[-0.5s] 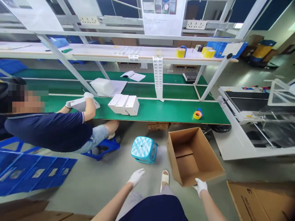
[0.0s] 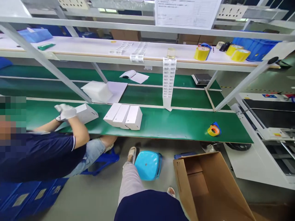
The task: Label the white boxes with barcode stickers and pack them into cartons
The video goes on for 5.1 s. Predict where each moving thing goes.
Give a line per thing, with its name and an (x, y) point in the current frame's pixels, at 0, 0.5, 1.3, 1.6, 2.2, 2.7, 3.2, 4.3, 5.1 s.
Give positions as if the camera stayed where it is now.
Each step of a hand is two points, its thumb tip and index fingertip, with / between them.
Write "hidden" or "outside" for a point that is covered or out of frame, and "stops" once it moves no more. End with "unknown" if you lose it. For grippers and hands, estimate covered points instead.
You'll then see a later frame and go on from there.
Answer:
long barcode label strip: (169, 83) (169, 83) (169, 83) (167, 84) (166, 90) (167, 87) (167, 91) stops
white box: (134, 117) (134, 117) (134, 117) (134, 117) (134, 117) (134, 117) (136, 118) (161, 121) (160, 119)
barcode sticker: hidden hidden hidden hidden (160, 101) (158, 102) (159, 116) (154, 113) (154, 115)

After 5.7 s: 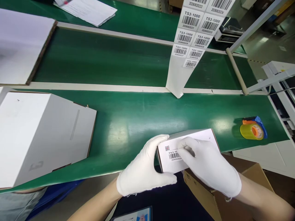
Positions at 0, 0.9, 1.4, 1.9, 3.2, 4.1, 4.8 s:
long barcode label strip: (191, 42) (191, 42) (191, 42) outside (201, 29) stops
white box: (188, 151) (187, 156) (180, 178) (189, 180) stops
white box: (44, 136) (44, 136) (59, 135) (79, 133) (175, 146) (179, 145) (178, 144)
barcode sticker: (176, 155) (177, 156) (168, 181) (172, 186) stops
barcode sticker: (191, 63) (191, 63) (191, 63) (197, 83) (213, 112) (167, 149) (167, 148)
right hand: (185, 149)/(186, 158) (185, 164)/(193, 139) (191, 152)/(184, 140) (211, 88)/(217, 73) (236, 114)/(229, 112) (178, 143)/(180, 151) (178, 142)/(179, 149)

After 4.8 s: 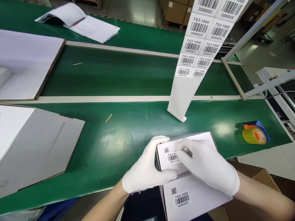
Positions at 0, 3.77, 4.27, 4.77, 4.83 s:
white box: (196, 195) (205, 187) outside (229, 206) (213, 197)
white box: (186, 153) (194, 139) outside (236, 199) (217, 187)
barcode sticker: (182, 199) (190, 183) outside hidden hidden
barcode sticker: (174, 158) (184, 139) outside hidden hidden
left hand: (172, 175)/(167, 141) (184, 140)/(172, 133) unknown
right hand: (185, 151)/(187, 159) (222, 141)/(201, 137) outside (229, 201)/(222, 198) (221, 194)/(215, 192)

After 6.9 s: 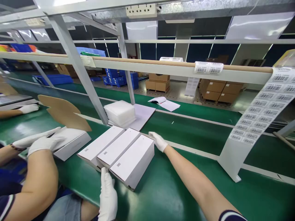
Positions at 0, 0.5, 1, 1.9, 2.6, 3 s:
long barcode label strip: (254, 120) (254, 120) (254, 120) (258, 116) (256, 124) (260, 130)
white box: (134, 160) (180, 185) outside outside stops
white box: (118, 147) (168, 158) (239, 190) (260, 194) stops
barcode sticker: (236, 137) (236, 137) (236, 137) (258, 151) outside outside
right hand: (151, 131)/(147, 133) (207, 171)/(194, 165) outside outside outside outside

